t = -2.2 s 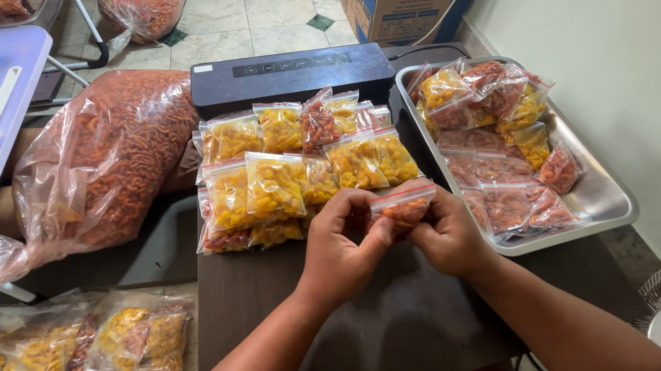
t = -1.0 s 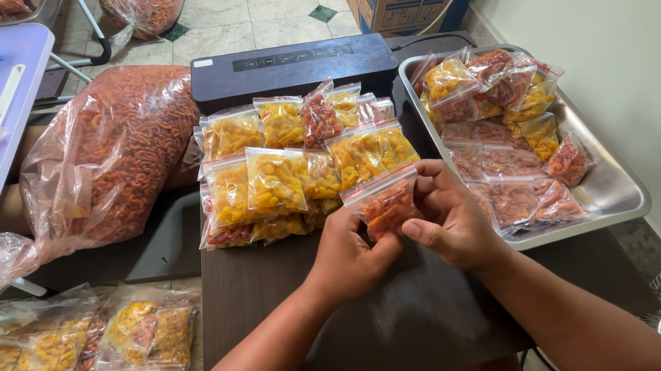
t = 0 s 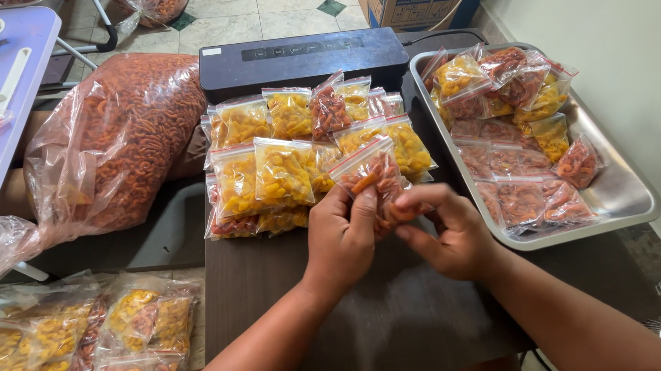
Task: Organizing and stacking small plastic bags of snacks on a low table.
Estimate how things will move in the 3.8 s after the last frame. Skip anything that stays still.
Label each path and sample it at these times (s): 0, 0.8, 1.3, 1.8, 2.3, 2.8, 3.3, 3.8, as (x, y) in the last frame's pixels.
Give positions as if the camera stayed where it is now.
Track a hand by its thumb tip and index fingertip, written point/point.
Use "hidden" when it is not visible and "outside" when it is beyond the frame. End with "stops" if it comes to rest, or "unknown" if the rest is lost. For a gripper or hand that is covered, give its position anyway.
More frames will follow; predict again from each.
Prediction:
small zip bag of red snacks: (374, 182) (333, 146) (335, 157) stops
small zip bag of red snacks: (579, 163) (579, 163) (579, 163) (575, 159) (561, 162) (424, 201) (411, 206) (421, 196)
left hand: (372, 185)/(384, 203) (328, 151)/(316, 164) (402, 171)/(375, 172) (462, 261)/(430, 264) (464, 252)/(427, 258) (448, 232)/(409, 173) (428, 202)/(401, 187) (447, 209)/(419, 168)
right hand: (401, 233)/(403, 200) (376, 264)/(373, 237) (459, 162)/(464, 158) (573, 158)/(582, 130) (544, 163)/(579, 164) (451, 186)/(444, 196) (452, 186)/(445, 208) (441, 195)/(452, 168)

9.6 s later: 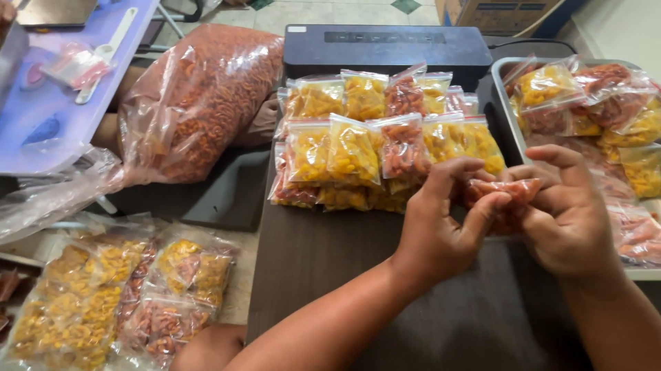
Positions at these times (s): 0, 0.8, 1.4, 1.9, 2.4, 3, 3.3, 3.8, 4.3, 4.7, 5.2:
small zip bag of red snacks: (500, 201) (505, 204) (497, 211) (571, 171) (386, 103) (343, 96) (327, 99) (322, 104) stops
small zip bag of yellow snacks: (547, 86) (547, 86) (547, 86) (547, 86) (547, 86) (547, 86) (547, 86) (547, 86) (547, 86) (543, 105) (555, 200)
left hand: (499, 198)/(477, 167) (495, 217)/(489, 210) (498, 213)/(481, 192) (519, 283)/(495, 268) (521, 304)/(501, 282) (514, 309)/(498, 285) (511, 301)/(495, 278) (511, 292)/(495, 270) (506, 288)/(494, 271) (510, 292)/(499, 274) (512, 248)/(485, 198)
right hand: (517, 207)/(504, 200) (546, 214)/(538, 174) (518, 229)/(505, 186) (601, 179)/(598, 173) (390, 123)/(370, 108) (333, 91)/(330, 81) (313, 121)/(318, 118) (574, 72)/(567, 71) (577, 148)/(576, 118) (552, 121)/(557, 113) (599, 156)/(561, 170)

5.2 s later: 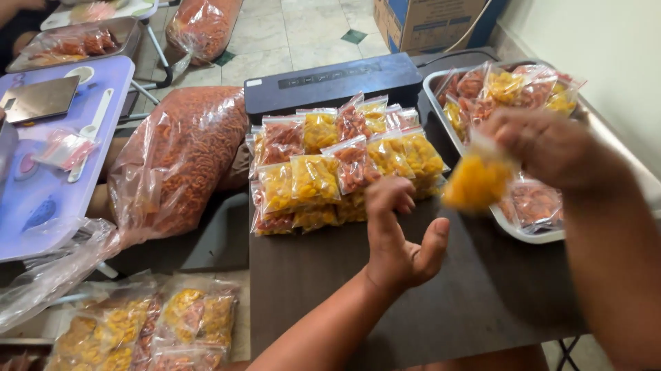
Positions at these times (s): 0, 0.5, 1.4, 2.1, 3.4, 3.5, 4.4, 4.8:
small zip bag of yellow snacks: (479, 177) (432, 207) (439, 187) (412, 175) (430, 185) (433, 182) (427, 175) (433, 194)
left hand: (439, 219)/(412, 185) (423, 187)/(415, 190) (446, 207)/(436, 199) (415, 191)/(406, 172) (432, 195)/(403, 159) (435, 195)/(410, 158) (422, 190)/(411, 178) (420, 211)/(420, 194)
right hand: (495, 136)/(478, 152) (431, 168)/(421, 186) (458, 143)/(467, 132) (436, 183)/(432, 165) (437, 180)/(438, 153) (440, 173)/(438, 139) (453, 176)/(448, 147) (454, 210)/(439, 148)

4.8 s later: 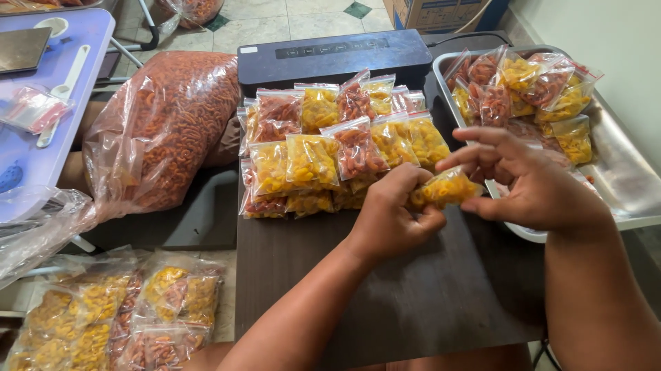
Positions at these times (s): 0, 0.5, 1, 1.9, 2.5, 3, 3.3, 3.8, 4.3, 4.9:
small zip bag of yellow snacks: (445, 190) (456, 203) (490, 133) (315, 109) stops
small zip bag of red snacks: (493, 105) (493, 105) (493, 105) (493, 105) (493, 105) (493, 113) (491, 117) (549, 193) (469, 196) (450, 186)
left hand: (430, 208)/(431, 189) (441, 211)/(445, 174) (466, 246)/(454, 240) (472, 269)/(457, 253) (469, 267)/(450, 254) (468, 269)/(452, 252) (472, 271)/(457, 252) (473, 267)/(455, 248) (466, 215)/(446, 175) (458, 199)/(441, 164)
right hand: (466, 207)/(456, 138) (469, 210)/(467, 195) (503, 140)/(504, 134) (334, 100)/(342, 110) (484, 72)/(451, 53) (490, 161)/(489, 118) (497, 162)/(486, 135) (563, 185)/(555, 190) (460, 182)/(473, 180) (437, 134)/(445, 153)

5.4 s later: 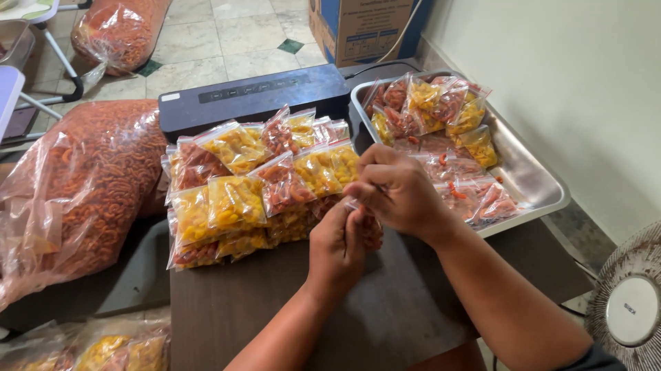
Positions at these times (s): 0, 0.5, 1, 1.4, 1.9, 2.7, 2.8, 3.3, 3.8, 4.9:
small zip bag of red snacks: (365, 224) (326, 216) (332, 212) (343, 222) (332, 219) (338, 233) (342, 234) (339, 227) (346, 226) (345, 225)
left hand: (364, 213)/(369, 224) (311, 199)/(331, 195) (333, 199)/(339, 191) (348, 200)/(346, 197) (321, 197)/(325, 195) (346, 208)/(344, 211) (345, 207)/(344, 211) (338, 201)/(337, 206) (340, 203)/(340, 206) (334, 203)/(337, 210)
right hand: (340, 189)/(367, 203) (350, 206)/(346, 200) (355, 195)/(352, 196) (367, 181)/(369, 165) (363, 184)/(361, 190) (355, 202)/(359, 209) (356, 201)/(360, 209) (353, 195)/(359, 203) (350, 203)/(355, 209) (352, 197)/(362, 207)

